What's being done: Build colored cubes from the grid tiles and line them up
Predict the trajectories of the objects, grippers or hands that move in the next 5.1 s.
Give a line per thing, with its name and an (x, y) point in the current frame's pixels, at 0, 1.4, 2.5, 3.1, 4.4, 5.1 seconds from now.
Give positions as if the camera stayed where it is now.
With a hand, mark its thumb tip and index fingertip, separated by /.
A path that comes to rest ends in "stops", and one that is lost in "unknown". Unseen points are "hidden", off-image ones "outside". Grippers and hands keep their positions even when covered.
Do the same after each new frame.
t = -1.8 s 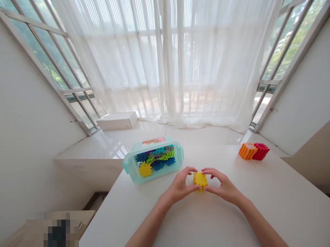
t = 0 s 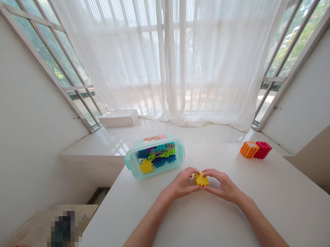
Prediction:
yellow grid tile: (146, 166) (146, 166) (197, 171) (207, 171) (202, 176) (202, 179)
left hand: (202, 189)/(202, 176) (148, 169)/(153, 166) (195, 178)/(196, 165) (207, 184)/(206, 166) (202, 185)/(201, 171) (201, 188)/(201, 179)
right hand: (206, 188)/(202, 178) (209, 174)/(205, 175) (210, 173)/(207, 176) (213, 168)/(214, 180) (207, 183)/(204, 173) (207, 186)/(203, 176)

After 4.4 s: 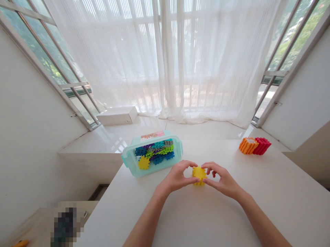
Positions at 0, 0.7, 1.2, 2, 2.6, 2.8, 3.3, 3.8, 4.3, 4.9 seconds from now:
left hand: (200, 181)/(199, 168) (199, 184)/(198, 175) (198, 184)/(199, 175) (198, 186)/(199, 175) (198, 185)/(198, 178) (197, 186)/(198, 177) (197, 187)/(198, 177) (197, 182)/(199, 172) (199, 181)/(201, 172) (198, 184)/(197, 161)

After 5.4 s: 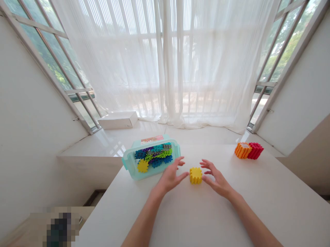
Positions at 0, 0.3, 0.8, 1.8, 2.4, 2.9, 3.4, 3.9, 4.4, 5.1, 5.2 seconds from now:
yellow grid tile: (143, 166) (148, 165) (158, 164) (195, 166) (195, 170) (195, 172) stops
left hand: (186, 174)/(182, 159) (150, 166)/(147, 159) (161, 167)/(158, 158) (194, 173)/(193, 162) (193, 176)/(193, 169) (195, 178)/(195, 171) (195, 180)/(195, 173) stops
right hand: (202, 176)/(202, 161) (205, 170)/(204, 160) (205, 170)/(203, 163) (203, 172)/(202, 161) (201, 174)/(197, 168) (202, 176)/(199, 172) (202, 180)/(199, 174) stops

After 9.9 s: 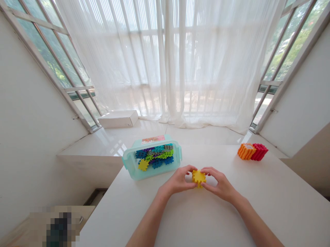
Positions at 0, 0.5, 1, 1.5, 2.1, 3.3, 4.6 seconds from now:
yellow grid tile: (144, 165) (144, 165) (144, 165) (144, 165) hidden (196, 177) (201, 174)
left hand: (197, 186)/(199, 172) (198, 186)/(199, 174) (198, 186)/(199, 175) (172, 158)/(173, 160) (145, 171)/(148, 161) (198, 185)/(195, 172) (199, 183)/(196, 168)
right hand: (204, 183)/(201, 174) (203, 183)/(200, 174) (204, 183)/(200, 174) (210, 173)/(206, 168) (210, 173)/(207, 170) (208, 177)/(206, 173) (206, 179)/(205, 170)

